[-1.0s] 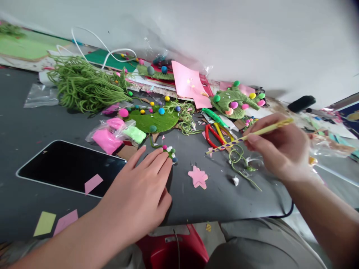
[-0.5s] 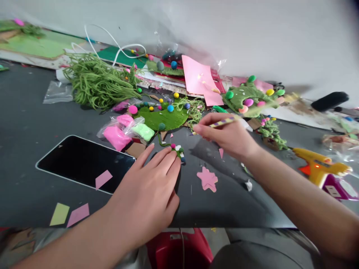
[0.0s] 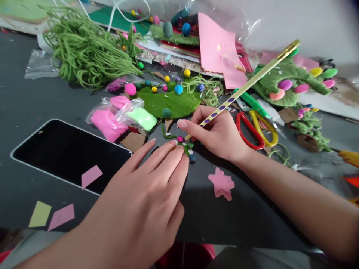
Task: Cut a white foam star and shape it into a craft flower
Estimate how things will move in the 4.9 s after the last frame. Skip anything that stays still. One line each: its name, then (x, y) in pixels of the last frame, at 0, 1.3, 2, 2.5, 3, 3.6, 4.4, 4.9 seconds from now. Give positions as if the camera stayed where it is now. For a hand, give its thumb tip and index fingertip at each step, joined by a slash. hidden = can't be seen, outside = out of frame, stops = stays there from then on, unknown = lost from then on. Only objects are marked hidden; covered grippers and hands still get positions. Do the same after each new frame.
yellow pencil with purple dots: (245, 88) (250, 96) (244, 89) (221, 78) (223, 75) (215, 70) (210, 72) (211, 71)
right hand: (178, 125)/(194, 132) (179, 140)/(195, 136) (176, 139)/(196, 136) (170, 135)/(191, 131) (170, 139)/(191, 134) (172, 137)/(189, 135) (168, 139)/(188, 139) (170, 139)/(188, 140)

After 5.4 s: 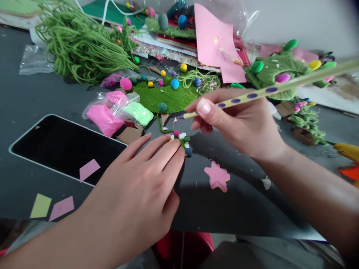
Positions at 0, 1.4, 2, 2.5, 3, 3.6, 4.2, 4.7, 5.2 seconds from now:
yellow pencil with purple dots: (269, 90) (270, 136) (274, 133) (272, 133) (273, 131) (271, 131) (282, 181) (275, 199) (270, 201)
left hand: (173, 178)/(187, 152) (172, 177)/(187, 155) (172, 177)/(187, 155) (172, 177)/(186, 154) (172, 179)/(189, 156) (170, 177)/(187, 155) (168, 171)/(185, 152) stops
right hand: (190, 109)/(193, 122) (194, 145)/(202, 144) (193, 144)/(203, 145) (193, 145)/(203, 145) (193, 147)/(201, 147) (194, 147)/(202, 147) (201, 169)/(212, 167) (193, 170)/(200, 170) (194, 168)/(199, 171)

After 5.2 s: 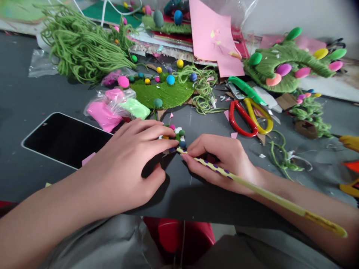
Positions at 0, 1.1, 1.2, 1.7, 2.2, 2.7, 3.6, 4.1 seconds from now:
yellow pencil with purple dots: (258, 190) (261, 178) (259, 186) (261, 189) (264, 196) (271, 85) (261, 132) (255, 127)
right hand: (186, 160)/(192, 163) (186, 159)/(190, 161) (185, 161)/(190, 163) (187, 159)/(193, 162) (189, 159)/(194, 162) (205, 121)/(209, 128) (173, 155)/(183, 156) (171, 156)/(183, 160)

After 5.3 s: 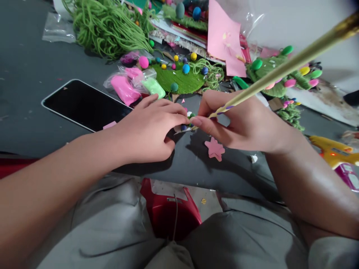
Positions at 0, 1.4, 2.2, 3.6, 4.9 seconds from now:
yellow pencil with purple dots: (266, 81) (226, 57) (216, 60) (215, 45) (207, 51)
left hand: (169, 139)/(186, 128) (179, 143)/(196, 121) (178, 141)/(197, 119) (177, 145)/(190, 130) (177, 146)/(194, 122)
right hand: (195, 123)/(206, 126) (181, 93)/(191, 103) (179, 92)/(190, 101) (178, 94)/(186, 100) (174, 97)/(186, 103)

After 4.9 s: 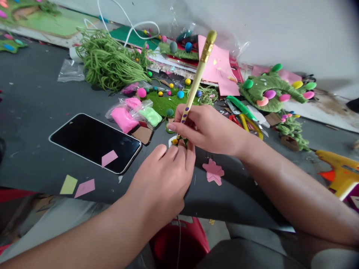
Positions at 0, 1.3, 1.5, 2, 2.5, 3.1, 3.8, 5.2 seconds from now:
yellow pencil with purple dots: (195, 87) (203, 121) (220, 127) (227, 129) (229, 142) (227, 141) (202, 101) (204, 161)
small green yarn star with colored balls: (182, 143) (182, 143) (182, 143) (182, 143) (182, 143) (182, 143) (182, 143) (164, 137)
white foam piece: (174, 142) (174, 142) (174, 142) (174, 142) (174, 142) (174, 142) (174, 142) (181, 150)
left hand: (174, 173)/(190, 146) (184, 168)/(188, 154) (185, 168)/(189, 155) (188, 170)/(192, 153) (188, 171)/(189, 159) (191, 171)/(192, 154) (190, 173)/(196, 151) (155, 168)/(167, 148)
right hand: (167, 128)/(179, 131) (176, 145)/(190, 147) (180, 147)/(196, 147) (183, 147)/(192, 147) (184, 149)/(197, 152) (184, 149)/(197, 153) (179, 135)/(189, 142) (182, 163)/(180, 144)

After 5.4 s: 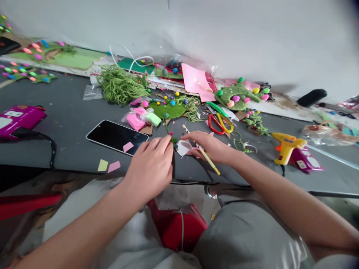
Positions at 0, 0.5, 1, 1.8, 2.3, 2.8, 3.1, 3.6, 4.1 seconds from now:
yellow pencil with purple dots: (202, 151) (214, 157) (225, 154) (215, 155) (225, 134) (217, 118) stops
small green yarn star with colored balls: (173, 141) (171, 143) (158, 144) (155, 138) stops
left hand: (165, 156)/(171, 145) (166, 154)/(172, 149) (158, 149)/(161, 140) (171, 163)/(165, 154) (180, 167)/(183, 160) (183, 167)/(186, 152) (180, 169)/(185, 151) (181, 175)/(184, 152) (172, 167)/(183, 152)
right hand: (187, 152)/(182, 141) (199, 155)/(195, 143) (213, 150)/(207, 143) (200, 151)/(195, 143) (199, 131)/(194, 137) (187, 125)/(192, 131) (184, 130)/(193, 134) stops

